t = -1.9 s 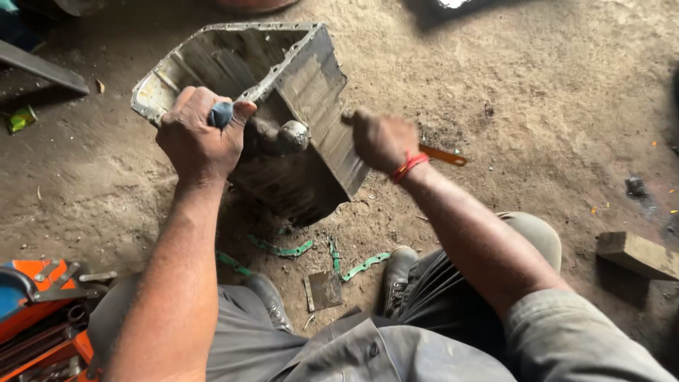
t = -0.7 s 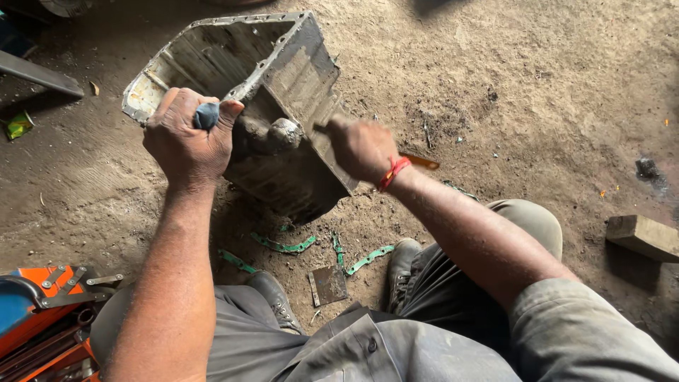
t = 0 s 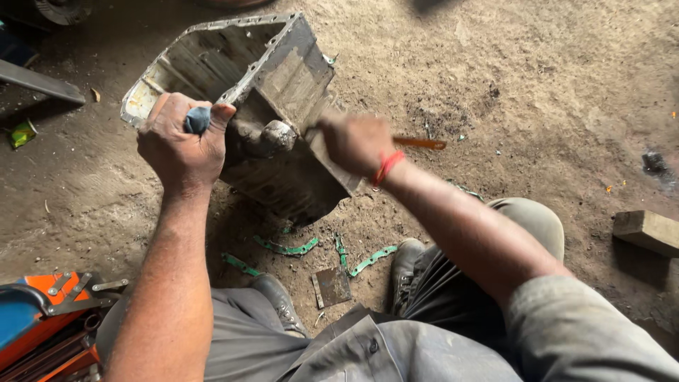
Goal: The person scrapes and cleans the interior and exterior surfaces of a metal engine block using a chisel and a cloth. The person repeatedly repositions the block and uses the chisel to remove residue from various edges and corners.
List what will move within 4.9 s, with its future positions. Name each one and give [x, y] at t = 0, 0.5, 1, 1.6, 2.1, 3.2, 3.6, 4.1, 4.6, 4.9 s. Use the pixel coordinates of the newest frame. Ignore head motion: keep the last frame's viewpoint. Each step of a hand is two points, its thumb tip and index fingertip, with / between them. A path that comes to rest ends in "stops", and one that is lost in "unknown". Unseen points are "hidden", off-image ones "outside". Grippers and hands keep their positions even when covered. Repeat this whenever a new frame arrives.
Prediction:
metal engine oil pan: [257, 114] [256, 114] [256, 109] [259, 107] [260, 106] [261, 119] [255, 122] [260, 117] [258, 121] [248, 134]
orange hacksaw blade scraper: [387, 139] [367, 151] [354, 148] [348, 159] [354, 146] [364, 225] [397, 219] [371, 163] [357, 153] [338, 149]
small blue cloth: [196, 120] [197, 120] [197, 115] [194, 116] [197, 116] [183, 115] [185, 121] [203, 121] [187, 128] [173, 128]
left hand: [232, 107]/[207, 121] [234, 105]/[207, 118] [235, 103]/[207, 118] [234, 102]/[205, 117] [233, 100]/[204, 118] [218, 105]/[193, 121] [218, 97]/[197, 109] [231, 95]/[213, 109] [196, 101]/[205, 116] [176, 101]/[194, 116]
right hand: [327, 120]/[340, 129] [324, 122]/[332, 130] [324, 126]/[329, 134] [318, 125]/[330, 132] [326, 121]/[320, 124] [324, 205]/[339, 228] [347, 210]/[358, 216] [361, 169]/[352, 133] [345, 155]/[323, 127] [323, 156]/[311, 125]

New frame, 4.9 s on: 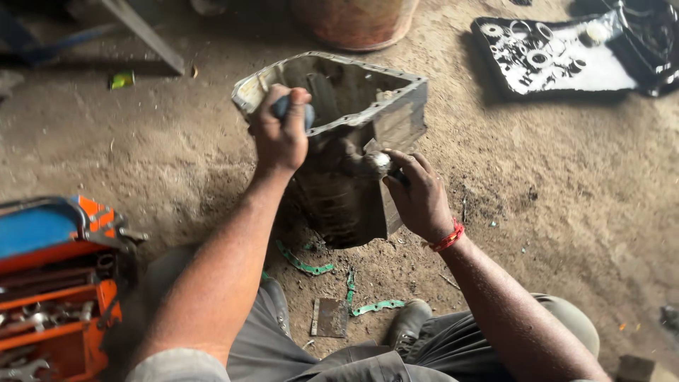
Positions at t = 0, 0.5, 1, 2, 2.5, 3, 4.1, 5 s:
metal engine oil pan: [339, 138] [323, 139] [342, 135] [327, 133] [337, 163] hidden [333, 145] [325, 155]
orange hacksaw blade scraper: [403, 180] [421, 202] [455, 167] [426, 174] hidden hidden [379, 222] [378, 208]
small blue cloth: [284, 108] [298, 113] [337, 159] [376, 171] [344, 129] hidden [294, 132] [295, 126]
left hand: [302, 89]/[302, 106] [316, 99]/[305, 112] [361, 147]/[347, 147] [379, 168]/[378, 161] [363, 133]/[344, 130] unknown
right hand: [387, 181]/[389, 152] [409, 192]/[405, 179] [445, 168]/[441, 168] [426, 169]/[408, 165] [235, 157]/[216, 154] [257, 166]/[242, 161] [376, 227]/[340, 211] [395, 212]/[384, 202]

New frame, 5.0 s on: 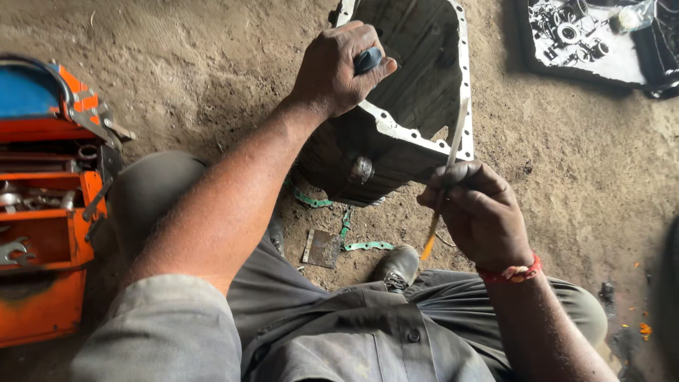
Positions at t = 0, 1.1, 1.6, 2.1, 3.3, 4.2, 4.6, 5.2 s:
orange hacksaw blade scraper: [443, 183] [387, 257] [388, 244] [411, 236] [421, 231] [450, 196] [461, 192] [444, 216]
small blue cloth: [367, 60] [370, 70] [371, 70] [369, 72] [368, 74] [363, 71] stops
left hand: [398, 61]/[371, 61] [391, 78]/[367, 69] [391, 80]/[365, 72] [391, 83]/[364, 76] [391, 83]/[366, 78] [397, 73]/[371, 73] [394, 67]/[367, 70] [391, 75]/[361, 72]
right hand: [462, 192]/[455, 179] [353, 233]/[342, 211] [354, 216]/[347, 198] [366, 203]/[363, 183] [390, 183]/[382, 170] [395, 162]/[409, 158] [391, 158]/[401, 153] [383, 163]/[386, 165]

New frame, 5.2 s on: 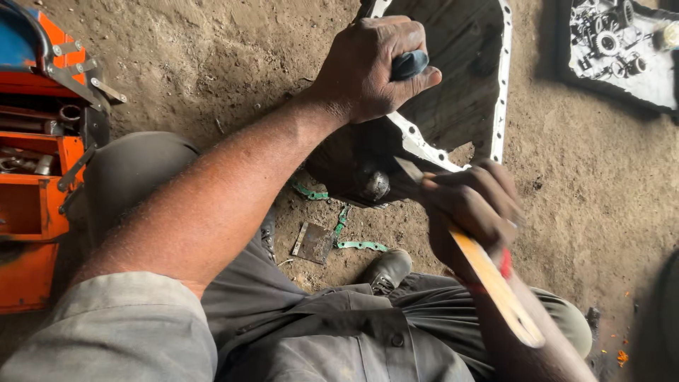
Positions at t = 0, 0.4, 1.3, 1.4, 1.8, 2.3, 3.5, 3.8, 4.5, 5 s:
metal engine oil pan: [419, 108] [417, 112] [439, 107] [441, 107] [422, 107] [421, 104] [425, 104] [423, 107] [417, 109] [407, 108]
orange hacksaw blade scraper: [472, 253] [455, 237] [488, 231] [500, 213] [475, 206] [430, 269] [410, 277] [418, 282] [418, 248] [416, 289]
small blue cloth: [408, 64] [403, 68] [428, 72] [441, 66] [435, 62] [408, 71] stops
left hand: [439, 77]/[404, 67] [434, 76]/[401, 71] [451, 87]/[420, 71] [457, 80]/[432, 62] [460, 76]/[435, 55] [435, 82]/[407, 72] stops
right hand: [413, 179]/[416, 183] [408, 185]/[419, 191] [418, 175]/[428, 173] [428, 169]/[436, 166] [430, 190]/[435, 188] [398, 198]/[403, 206] [365, 220]/[363, 215] [368, 222]/[372, 221] [391, 208]/[385, 201] [372, 233]/[381, 236]

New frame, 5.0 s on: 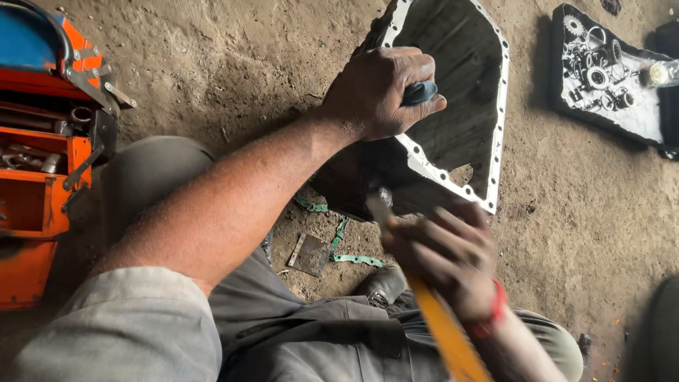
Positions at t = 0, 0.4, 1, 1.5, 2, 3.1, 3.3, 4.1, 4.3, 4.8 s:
metal engine oil pan: [419, 125] [419, 128] [427, 130] [438, 134] [440, 130] [444, 138] [443, 138] [444, 139] [446, 139] [440, 138]
orange hacksaw blade scraper: [426, 297] [421, 269] [489, 260] [483, 271] [445, 313] [443, 300] [436, 315] [487, 264] [498, 261] [473, 255]
right hand: [384, 242]/[394, 245] [389, 234]/[391, 228] [424, 214]/[427, 212] [425, 227]/[440, 223] [418, 237]/[429, 252] [407, 239]/[417, 246] [409, 250]/[421, 259] [432, 226]/[447, 221] [437, 223]/[451, 215] [426, 219]/[434, 209]

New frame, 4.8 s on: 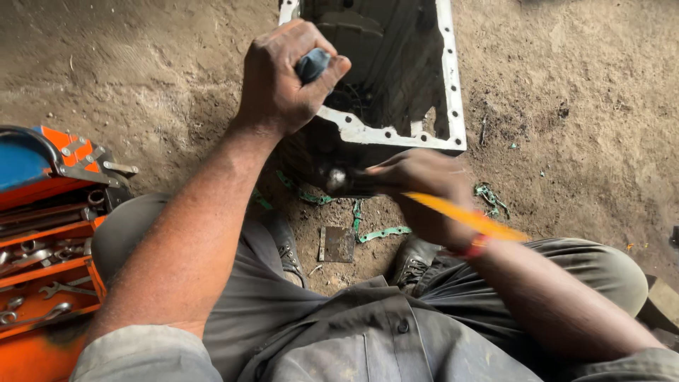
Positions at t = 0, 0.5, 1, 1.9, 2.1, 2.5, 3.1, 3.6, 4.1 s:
metal engine oil pan: [366, 98] [368, 98] [368, 96] [367, 75] [368, 75] [359, 93] [340, 92] [331, 94] [356, 72]
orange hacksaw blade scraper: [437, 205] [458, 199] [439, 206] [407, 220] [411, 225] [435, 235] [404, 264] [349, 286] [357, 246]
left hand: [347, 56]/[322, 66] [354, 60]/[329, 67] [354, 62]/[329, 65] [343, 68]/[330, 65] [345, 67]/[330, 68] [345, 60]/[321, 65] [342, 61]/[315, 66] [340, 68]/[312, 62] [337, 70]/[322, 69]
right hand: [379, 186]/[379, 175] [376, 182]/[386, 174] [375, 182]/[376, 170] [366, 186]/[374, 183] [372, 191]/[371, 182] [359, 197]/[357, 192] [343, 221]/[335, 217] [318, 255]/[303, 247] [333, 231]/[328, 220]

